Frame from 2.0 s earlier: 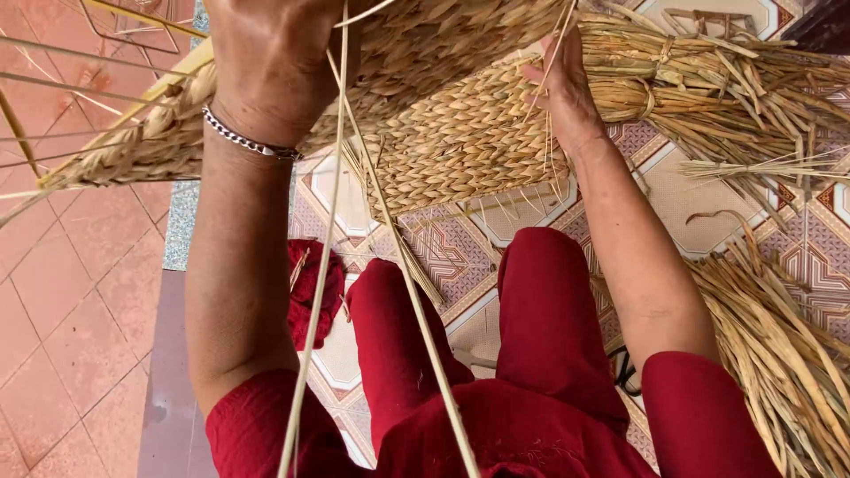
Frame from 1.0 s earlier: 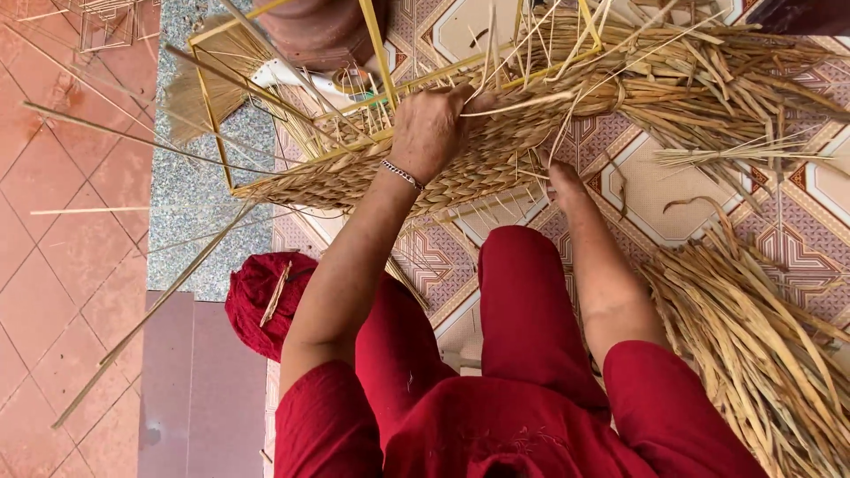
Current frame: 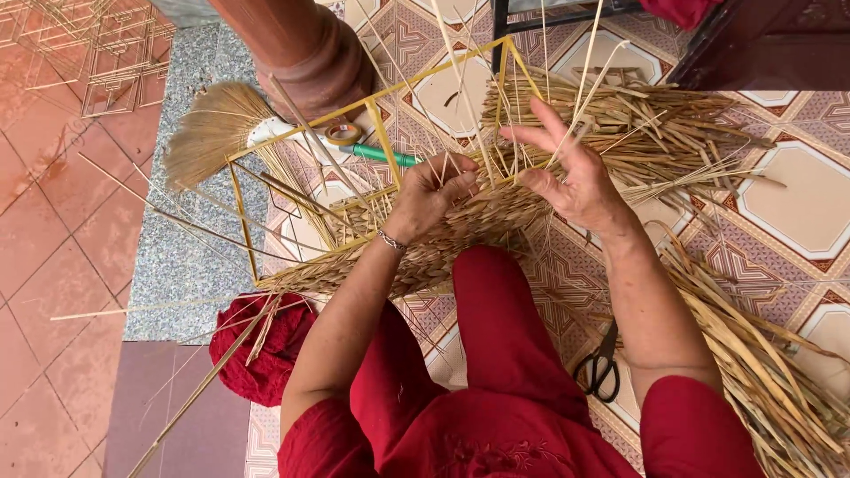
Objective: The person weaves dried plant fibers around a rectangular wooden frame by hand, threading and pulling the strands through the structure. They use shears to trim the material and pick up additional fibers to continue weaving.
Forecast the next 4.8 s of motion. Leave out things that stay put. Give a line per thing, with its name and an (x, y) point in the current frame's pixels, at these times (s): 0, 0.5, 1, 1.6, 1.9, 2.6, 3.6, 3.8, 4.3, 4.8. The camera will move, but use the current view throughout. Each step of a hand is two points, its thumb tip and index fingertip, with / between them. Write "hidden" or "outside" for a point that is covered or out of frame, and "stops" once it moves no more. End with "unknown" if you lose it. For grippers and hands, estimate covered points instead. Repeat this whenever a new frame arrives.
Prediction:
rectangular yellow basket frame with woven fiber panels: (405, 212) (405, 216) (405, 215) (409, 216) (410, 203) (431, 207) (426, 203) (427, 198) (428, 193) (427, 188)
left hand: (474, 181)/(476, 172) (488, 158)/(480, 124) (474, 158)/(487, 90) (501, 147)/(493, 140) (486, 176)/(476, 170) (486, 270)/(489, 258) (461, 272)/(492, 248) (437, 284)/(490, 241) (499, 226)/(509, 221) (491, 225)/(490, 222)
right hand: (523, 181)/(544, 97) (500, 152)/(492, 109) (490, 155)/(491, 81) (480, 193)/(493, 129) (503, 203)/(502, 190) (515, 241)/(515, 234) (516, 238)/(529, 231) (517, 233)/(530, 233) (518, 220)/(524, 223) (519, 217)/(533, 202)

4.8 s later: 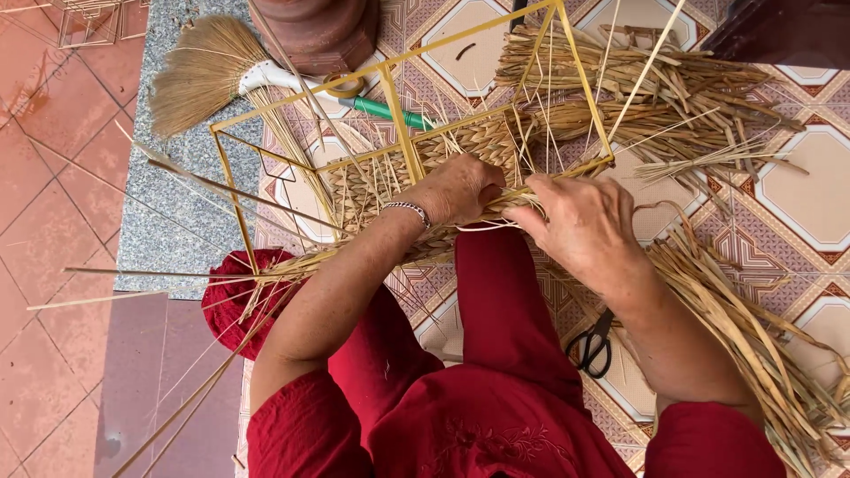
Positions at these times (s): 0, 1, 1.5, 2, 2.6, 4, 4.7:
left hand: (492, 204)/(492, 200) (463, 148)/(461, 145) (455, 152)/(463, 141) (455, 60)/(455, 50) (436, 164)/(428, 154) (441, 173)/(442, 166) (426, 132)/(427, 133)
right hand: (524, 198)/(541, 182) (576, 174)/(576, 177) (547, 194)/(574, 176) (543, 191)/(571, 172) (554, 164)/(609, 121) (481, 156)/(489, 154) (475, 160)/(475, 143)

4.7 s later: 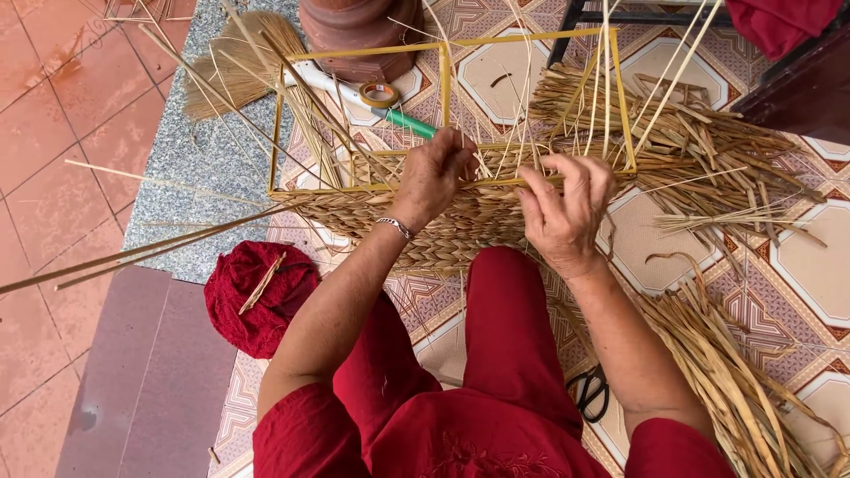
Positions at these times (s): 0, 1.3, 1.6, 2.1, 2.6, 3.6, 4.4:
rectangular yellow basket frame with woven fiber panels: (452, 170) (457, 162) (445, 168) (444, 173) (446, 168) (393, 171) (414, 183)
left hand: (469, 150)/(471, 151) (421, 217)/(420, 192) (306, 247)/(275, 242) (344, 201)/(338, 208) (357, 224)/(354, 222) (393, 151)/(359, 84) (328, 178)/(340, 164)
right hand: (513, 184)/(517, 168) (501, 161)/(513, 167) (512, 154)/(525, 161) (513, 158)/(526, 134) (404, 183)/(407, 169) (329, 198)/(348, 111) (369, 189)/(365, 179)

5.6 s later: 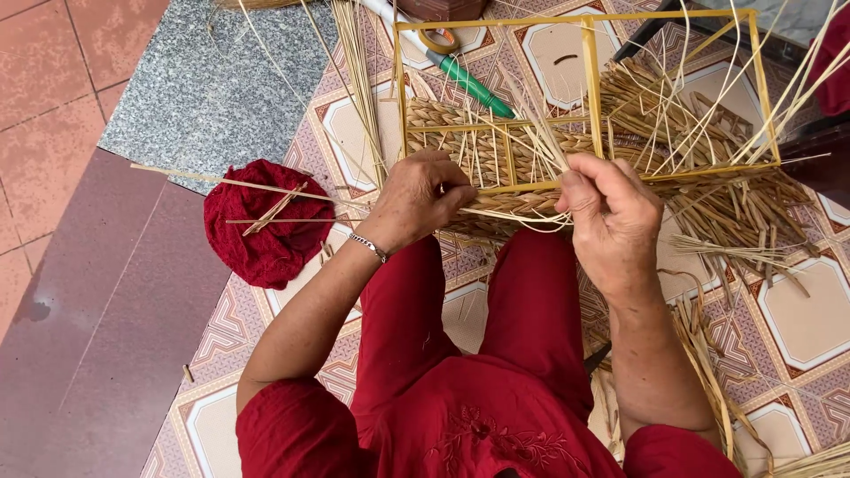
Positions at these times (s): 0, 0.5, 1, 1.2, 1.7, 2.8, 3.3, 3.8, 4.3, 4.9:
left hand: (471, 197)/(465, 195) (475, 196)/(470, 144) (476, 203)/(482, 182) (477, 210)/(487, 186) (469, 204)/(468, 194) (493, 172)/(490, 178) (487, 169)/(492, 170) (441, 121)/(437, 120) (434, 65)/(435, 57) (442, 145)/(427, 115)
right hand: (562, 179)/(559, 165) (533, 200)/(526, 192) (526, 199)/(525, 190) (523, 203)/(525, 194) (525, 191)/(533, 196) (530, 178)/(539, 185) (560, 180)/(544, 172) (523, 224)/(532, 179) (529, 194)/(537, 186) (544, 181)/(545, 153)

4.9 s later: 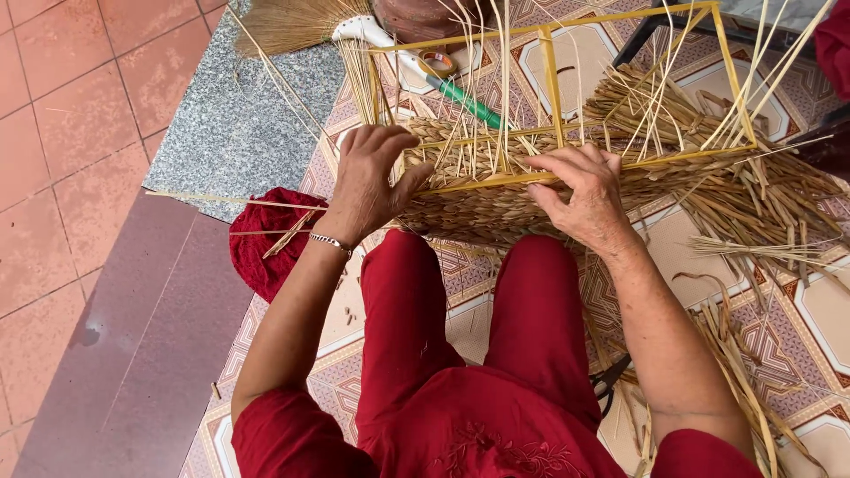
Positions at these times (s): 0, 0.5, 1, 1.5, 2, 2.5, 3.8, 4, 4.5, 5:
left hand: (429, 161)/(414, 134) (416, 178)/(408, 173) (410, 168)/(405, 159) (449, 198)/(439, 192) (437, 198)/(432, 185) (437, 200)/(439, 184) (434, 194)/(426, 182) (436, 197)/(429, 162) (430, 202)/(424, 183) (434, 204)/(425, 198)
right hand: (533, 190)/(532, 163) (539, 185)/(528, 166) (549, 159)/(553, 159) (562, 148)/(574, 144) (512, 176)/(519, 165) (480, 189)/(478, 184) (457, 183)/(457, 173) (456, 174)/(461, 172) (460, 208)/(459, 175) (456, 203)/(459, 185)

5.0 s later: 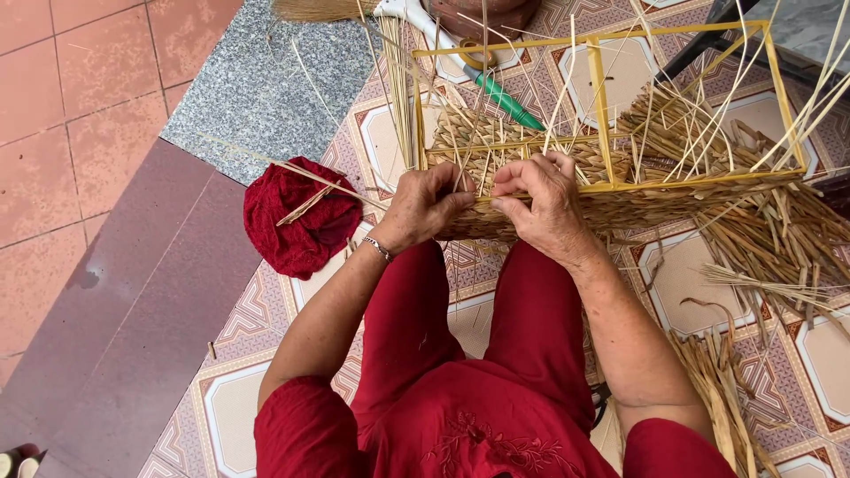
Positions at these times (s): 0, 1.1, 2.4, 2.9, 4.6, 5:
rectangular yellow basket frame with woven fiber panels: (598, 153) (582, 164) (612, 166) (629, 178) (637, 181) (648, 182)
left hand: (472, 196)/(463, 189) (445, 169)/(449, 154) (489, 199)/(481, 201) (546, 233)/(564, 217) (597, 187)/(598, 188) (579, 196)/(588, 199)
right hand: (493, 199)/(500, 180) (507, 192)/(520, 173) (601, 199)/(606, 187) (595, 203)/(608, 190) unknown

